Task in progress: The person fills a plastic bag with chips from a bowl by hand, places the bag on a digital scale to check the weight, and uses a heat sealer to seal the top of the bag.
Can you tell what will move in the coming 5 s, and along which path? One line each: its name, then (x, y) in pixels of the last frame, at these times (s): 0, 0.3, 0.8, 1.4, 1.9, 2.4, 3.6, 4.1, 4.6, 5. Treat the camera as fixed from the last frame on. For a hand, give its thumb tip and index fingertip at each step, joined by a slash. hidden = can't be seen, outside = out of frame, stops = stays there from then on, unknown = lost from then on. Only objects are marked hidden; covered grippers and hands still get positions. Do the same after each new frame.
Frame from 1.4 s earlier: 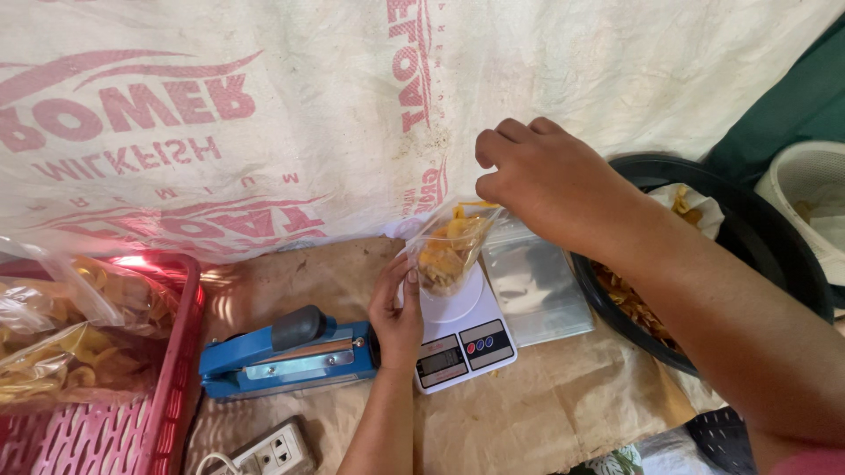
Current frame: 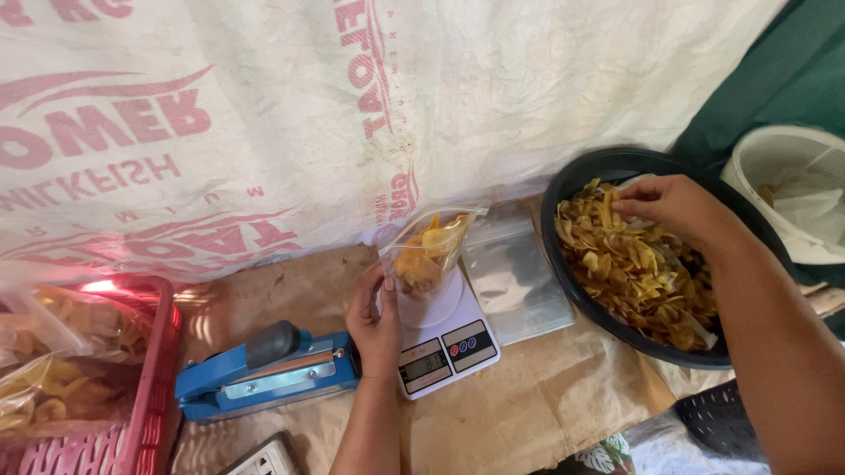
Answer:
narrow yellow chip: (607, 207) (515, 184) (412, 225) (419, 220) (398, 232) hidden hidden hidden hidden hidden
broad yellow chip: hidden hidden hidden hidden hidden hidden (622, 237) (612, 226) (436, 191) (414, 222)
right hand: (620, 211)/(618, 204) (524, 182)/(513, 163) (423, 222)/(415, 211) (430, 216)/(422, 208) (407, 222)/(396, 215) (441, 230)/(421, 235) (636, 228)/(634, 216) (621, 232)/(606, 214) (451, 182)/(422, 174) (423, 212)/(405, 213)

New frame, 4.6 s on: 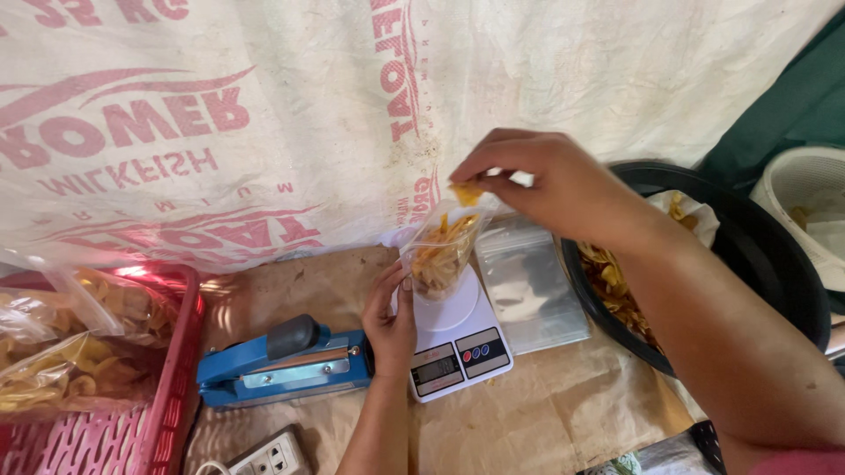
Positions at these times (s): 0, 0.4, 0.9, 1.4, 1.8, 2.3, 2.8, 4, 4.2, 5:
broad yellow chip: (466, 193) (440, 223) (450, 209) hidden hidden hidden hidden hidden hidden hidden
right hand: (481, 184)/(453, 175) (450, 214)/(432, 213) (452, 200)/(436, 202) (464, 208)/(446, 195) (484, 209)/(459, 210) (496, 218)/(483, 202) (624, 278)/(624, 254) (461, 219)/(455, 211) (477, 210)/(448, 198) (629, 189)/(622, 175)

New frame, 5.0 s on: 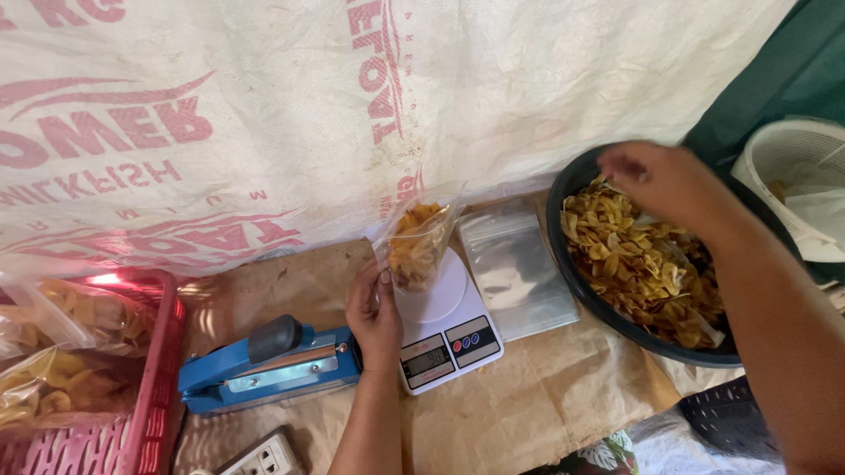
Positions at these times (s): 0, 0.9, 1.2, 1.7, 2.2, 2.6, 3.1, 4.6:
small yellow chip: hidden (570, 201) (463, 180) (393, 225) hidden hidden hidden hidden
right hand: (611, 176)/(604, 162) (575, 200)/(581, 193) (485, 185)/(479, 171) (410, 221)/(402, 210) (414, 222)/(400, 215) (433, 237)/(401, 232) (485, 202)/(452, 188) (603, 252)/(608, 239)

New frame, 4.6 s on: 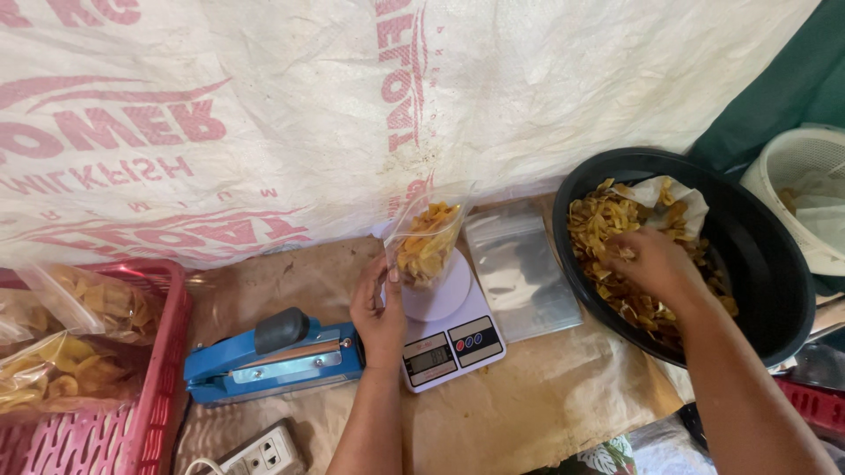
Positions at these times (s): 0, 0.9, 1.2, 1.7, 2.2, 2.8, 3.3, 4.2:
clear plastic bag of chips: (425, 243) (422, 242) (422, 250) (427, 218) (442, 228) (420, 236) (435, 264) (441, 253)
left hand: (394, 273)/(388, 259) (391, 273)/(392, 262) (395, 270)/(395, 258) (390, 278)/(405, 264) (396, 286)/(402, 293) (366, 278)/(415, 260) (358, 287)/(418, 257) (368, 279)/(403, 258)
right hand: (608, 260)/(613, 247) (446, 201)/(430, 191) (446, 240)/(447, 229) (446, 176)/(443, 163) (454, 173)/(455, 164) (442, 211)/(423, 202) (448, 226)/(447, 215) (459, 216)/(456, 203)

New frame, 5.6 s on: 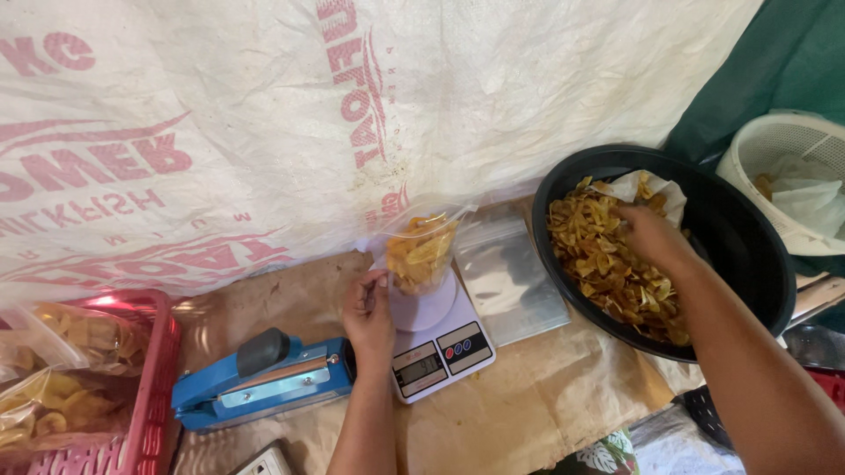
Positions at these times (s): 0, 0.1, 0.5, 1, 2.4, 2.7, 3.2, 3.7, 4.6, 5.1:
clear plastic bag of chips: (420, 252) (412, 252) (407, 257) (405, 258) (398, 266) (405, 258) stops
left hand: (384, 280)/(384, 275) (376, 281)/(375, 275) stops
right hand: (624, 231)/(613, 208) (622, 232)/(612, 208) (641, 216)/(637, 207) (610, 219)/(608, 208) (397, 242)/(389, 234) (446, 197)/(413, 185) (604, 284)/(600, 252) (579, 225)/(594, 222) (397, 219)/(405, 212) (458, 171)/(460, 163)

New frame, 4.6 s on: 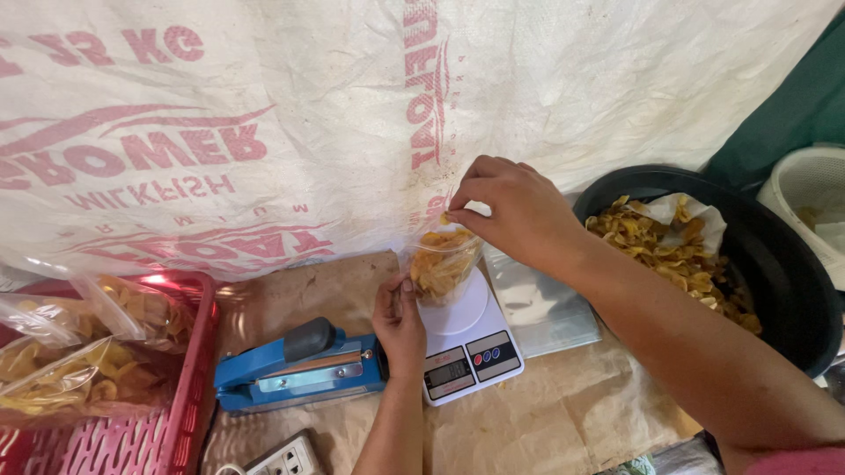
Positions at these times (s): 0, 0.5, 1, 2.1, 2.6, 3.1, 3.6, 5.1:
curled yellow chip: hidden hidden hidden (467, 214) (453, 229) hidden hidden hidden
right hand: (452, 217)/(459, 212) (513, 175)/(514, 169) (602, 239)/(610, 223) (470, 206)/(469, 196) (465, 235)/(493, 242) (607, 208)/(603, 203) (608, 232)/(610, 225) (566, 154)/(551, 159)

